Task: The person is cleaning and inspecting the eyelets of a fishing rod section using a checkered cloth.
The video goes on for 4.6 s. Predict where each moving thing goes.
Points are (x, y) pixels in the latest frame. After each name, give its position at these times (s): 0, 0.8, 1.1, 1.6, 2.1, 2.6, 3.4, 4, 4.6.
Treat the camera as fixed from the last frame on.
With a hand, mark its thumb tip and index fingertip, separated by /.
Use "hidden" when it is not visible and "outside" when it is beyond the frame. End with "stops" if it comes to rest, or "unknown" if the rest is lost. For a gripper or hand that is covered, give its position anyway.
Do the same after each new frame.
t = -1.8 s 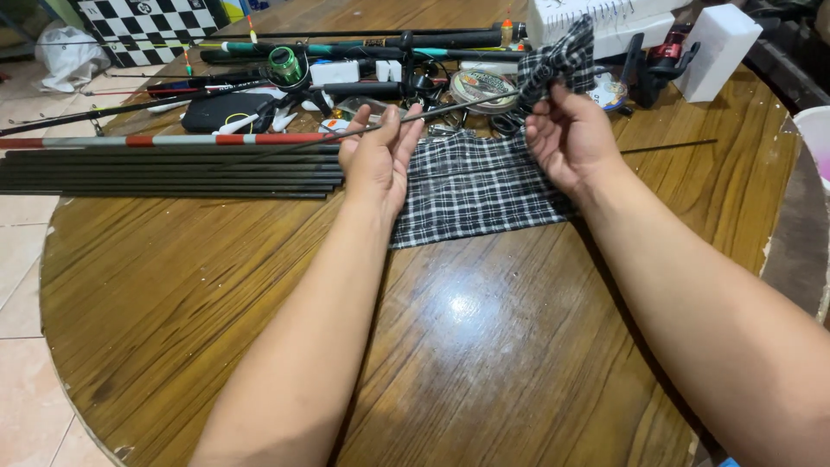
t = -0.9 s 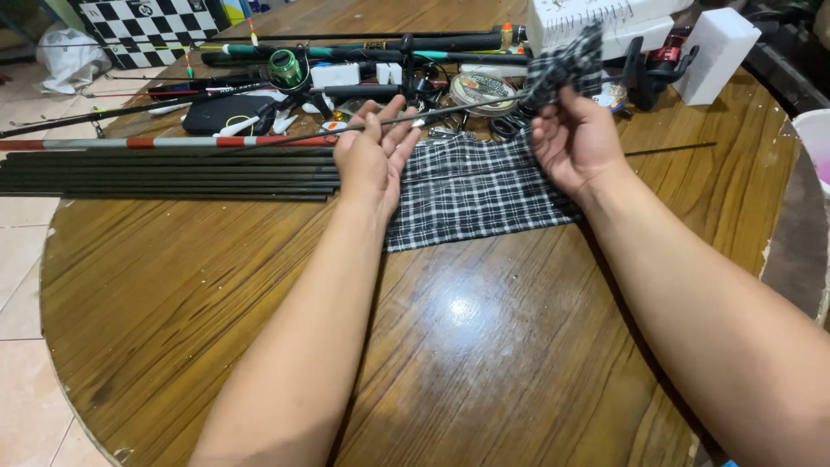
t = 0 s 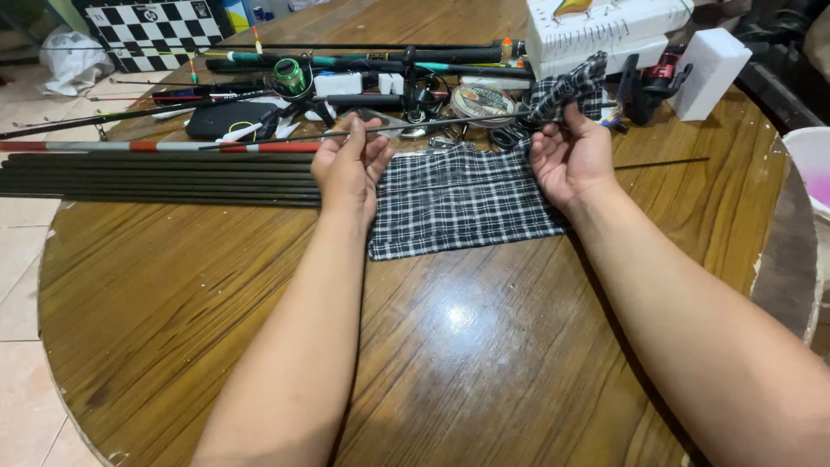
thin dark fishing rod section: (409, 126) (475, 121) (465, 131) (473, 129) (468, 129) (540, 125) (552, 128) (602, 118) (577, 125)
bunched black-and-white checkered cloth: (568, 95) (479, 101) (481, 110) (515, 105) (531, 104) (487, 109) (483, 112) (479, 114) (501, 107)
left hand: (350, 120)/(349, 120) (388, 113)/(399, 130) (344, 120)/(355, 138) (346, 135)/(335, 137) (335, 137)/(308, 136) (374, 132)/(361, 135) (340, 133)/(346, 139) (407, 133)/(396, 130) (361, 138)/(362, 114)
right hand: (574, 104)/(559, 124) (481, 115)/(476, 133) (483, 125)/(483, 142) (519, 115)/(518, 132) (540, 113)/(536, 132) (491, 122)/(494, 139) (486, 127)/(491, 143) (481, 126)/(483, 143) (504, 121)/(508, 134)

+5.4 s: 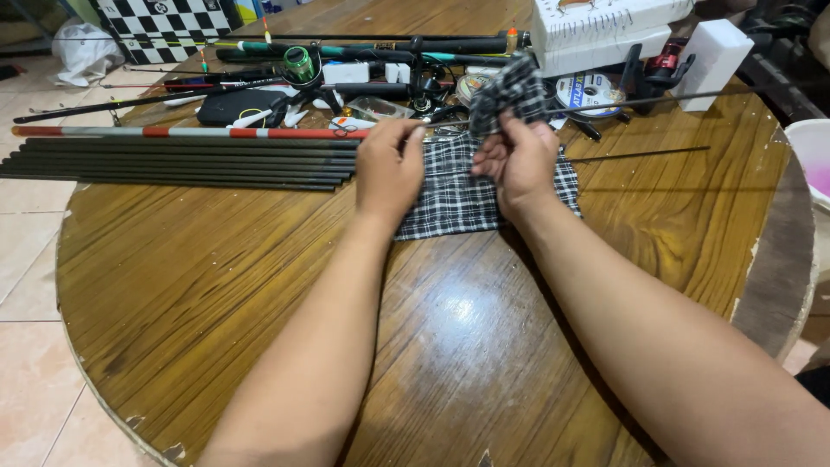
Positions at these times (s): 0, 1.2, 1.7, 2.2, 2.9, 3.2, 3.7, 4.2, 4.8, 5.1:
thin dark fishing rod section: (620, 104) (608, 103) (614, 104) (620, 88) (618, 98) (621, 96) (621, 78) (616, 91) (619, 72) (600, 95)
bunched black-and-white checkered cloth: (508, 96) (520, 89) (525, 93) (484, 103) (512, 94) (488, 101) (472, 107) (494, 100) (473, 108) (508, 95)
left hand: (423, 131)/(428, 125) (398, 118)/(408, 132) (412, 135)/(418, 128) (448, 153)/(447, 142) (423, 133)/(425, 134) (430, 145)/(428, 141) (437, 155)/(433, 145) (430, 150)/(431, 145) (438, 158)/(433, 161) (415, 150)/(418, 146)
right hand: (511, 109)/(514, 124) (523, 104)/(525, 121) (527, 105)/(529, 124) (484, 121)/(489, 138) (512, 105)/(507, 126) (487, 113)/(486, 133) (474, 123)/(475, 144) (495, 112)/(495, 131) (475, 126)/(479, 141) (511, 108)/(513, 125)

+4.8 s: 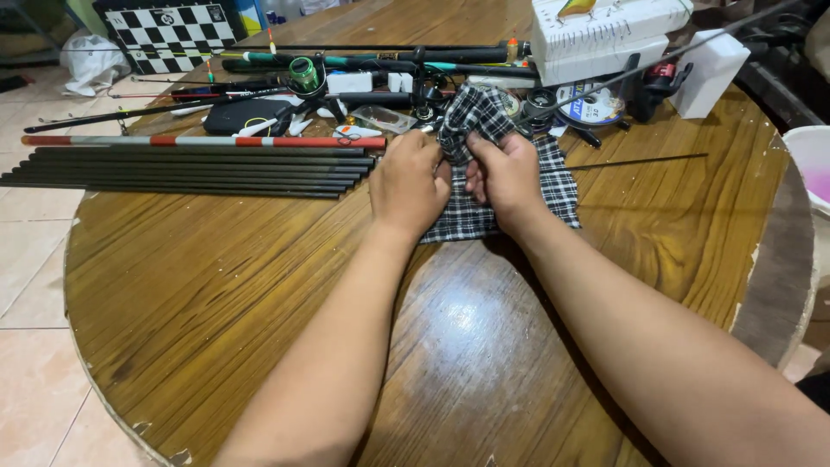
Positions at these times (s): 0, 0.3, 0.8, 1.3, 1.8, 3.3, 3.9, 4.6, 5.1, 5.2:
thin dark fishing rod section: (615, 82) (597, 104) (610, 86) (571, 110) (504, 120) (542, 120) (559, 122) (412, 139) (379, 129) (375, 129)
bunched black-and-white checkered cloth: (473, 118) (508, 105) (463, 122) (548, 96) (575, 97) (497, 103) (512, 101) (587, 96) (543, 97) (531, 101)
left hand: (440, 167)/(435, 170) (417, 160)/(420, 155) (430, 163)/(426, 156) (420, 145)/(418, 141) (286, 120)/(300, 129) (409, 118)/(409, 150) (339, 106)/(357, 136) (156, 153)/(190, 172) (326, 117)/(328, 116) (360, 117)/(364, 116)
right hand: (476, 135)/(480, 150) (510, 117)/(513, 135) (464, 140)/(472, 152) (558, 107)/(549, 126) (585, 104)/(570, 125) (496, 116)/(501, 136) (512, 110)/(507, 133) (596, 106)/(589, 118) (549, 107)/(545, 125) (534, 110)/(530, 129)

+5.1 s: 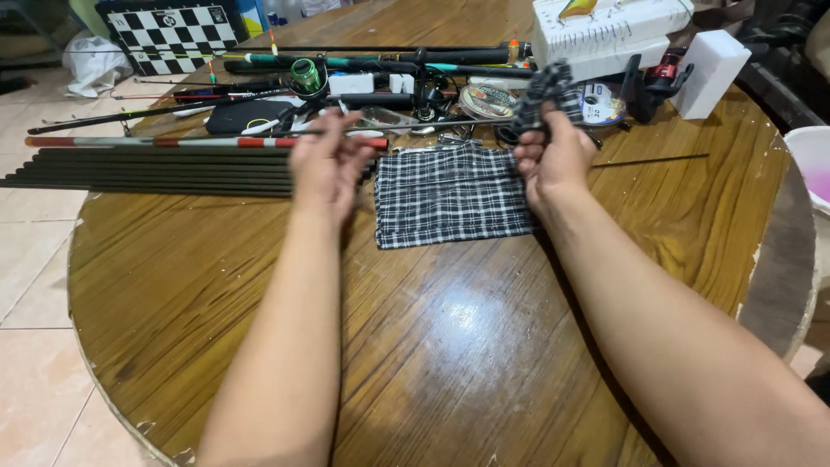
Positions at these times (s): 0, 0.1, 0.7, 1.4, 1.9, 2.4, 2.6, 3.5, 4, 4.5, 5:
thin dark fishing rod section: (383, 127) (378, 127) (274, 155) (243, 140) (229, 132) (235, 163) (241, 185) (260, 184) (256, 198) (253, 203) (265, 207)
bunched black-and-white checkered cloth: (545, 96) (533, 100) (552, 90) (473, 137) (467, 134) (473, 129) (475, 122) (480, 114) (522, 115) (463, 129) (461, 130)
left hand: (330, 115)/(332, 114) (364, 115)/(367, 115) (380, 121)/(389, 124) (398, 122)/(406, 126) (395, 125)/(401, 127) (405, 129)/(406, 139) (380, 129)/(416, 133) (383, 119)/(428, 130) (369, 113)/(409, 121) (383, 113)/(425, 123) (395, 126)/(418, 126)
right hand: (551, 106)/(547, 124) (536, 109)/(532, 128) (555, 101)/(556, 120) (491, 148)/(483, 124) (485, 153)/(473, 118) (485, 147)/(488, 97) (490, 144)/(479, 111) (509, 146)/(499, 114) (529, 132)/(536, 114) (485, 138)/(467, 105) (492, 147)/(460, 113)

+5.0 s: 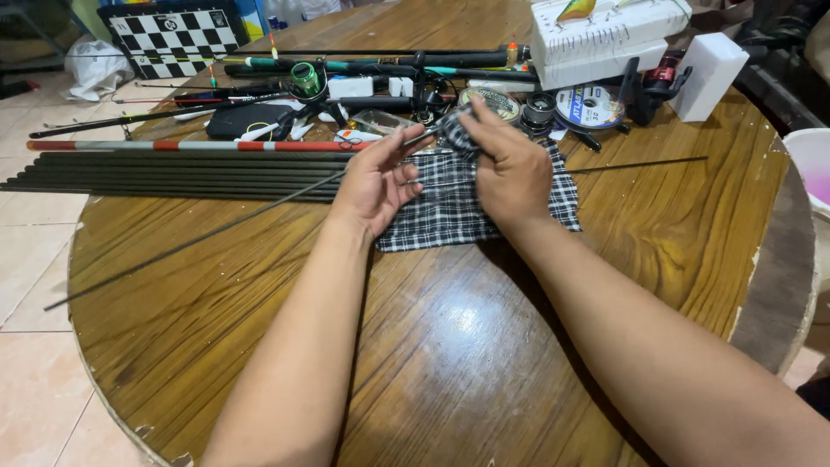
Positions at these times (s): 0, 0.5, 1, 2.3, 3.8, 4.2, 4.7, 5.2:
thin dark fishing rod section: (263, 209) (257, 201) (246, 175) (330, 174) (331, 162) (364, 163) (375, 164) (362, 160)
bunched black-and-white checkered cloth: (460, 131) (463, 127) (475, 127) (452, 129) (492, 113) (452, 127) (445, 134) (468, 132)
left hand: (394, 127)/(417, 127) (365, 113)/(412, 126) (362, 106)/(422, 119) (379, 121)/(428, 133) (372, 117)/(404, 121) (403, 130)/(426, 137) (399, 144)/(423, 136) (365, 118)/(422, 121)
right hand: (491, 148)/(459, 114) (494, 146)/(461, 108) (504, 143)/(478, 103) (485, 152)/(456, 111) (521, 142)/(505, 87) (486, 154)/(457, 107) (475, 143)/(447, 114) (494, 145)/(473, 105)

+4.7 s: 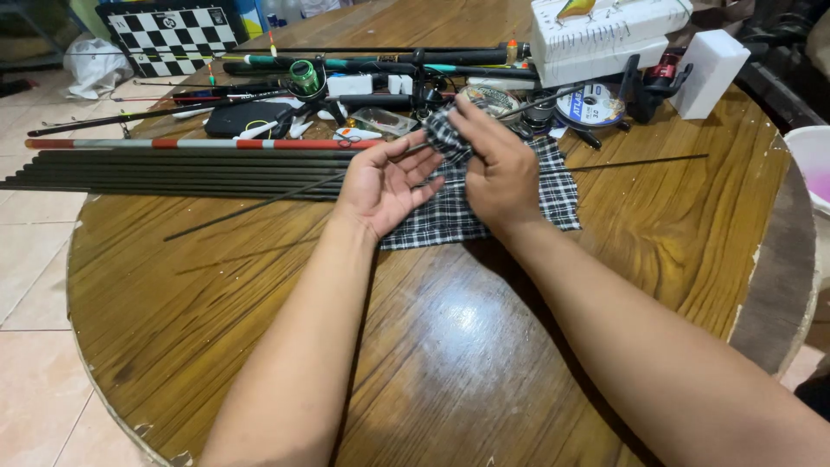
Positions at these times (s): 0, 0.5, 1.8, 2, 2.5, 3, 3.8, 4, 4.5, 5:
thin dark fishing rod section: (376, 162) (363, 158) (430, 142) (430, 138) (448, 139) (453, 134) (508, 118) (500, 118) (514, 114) (524, 114)
bunched black-and-white checkered cloth: (446, 132) (469, 131) (454, 126) (451, 131) (457, 130) (503, 115) (443, 139) (472, 123) (451, 131) (445, 139)
left hand: (399, 143)/(424, 134) (366, 116)/(423, 120) (393, 132)/(425, 123) (375, 116)/(420, 127) (394, 133)/(415, 133) (376, 138)/(402, 127) (399, 145)/(416, 135) (389, 146)/(402, 125) (393, 161)/(400, 130) (398, 139)/(416, 123)
right hand: (477, 141)/(448, 113) (495, 144)/(474, 103) (487, 149)/(460, 104) (486, 146)/(449, 109) (489, 142)/(464, 106) (526, 137)/(511, 89) (477, 151)/(439, 118) (505, 138)/(477, 96) (486, 145)/(450, 108) (479, 149)/(440, 118)

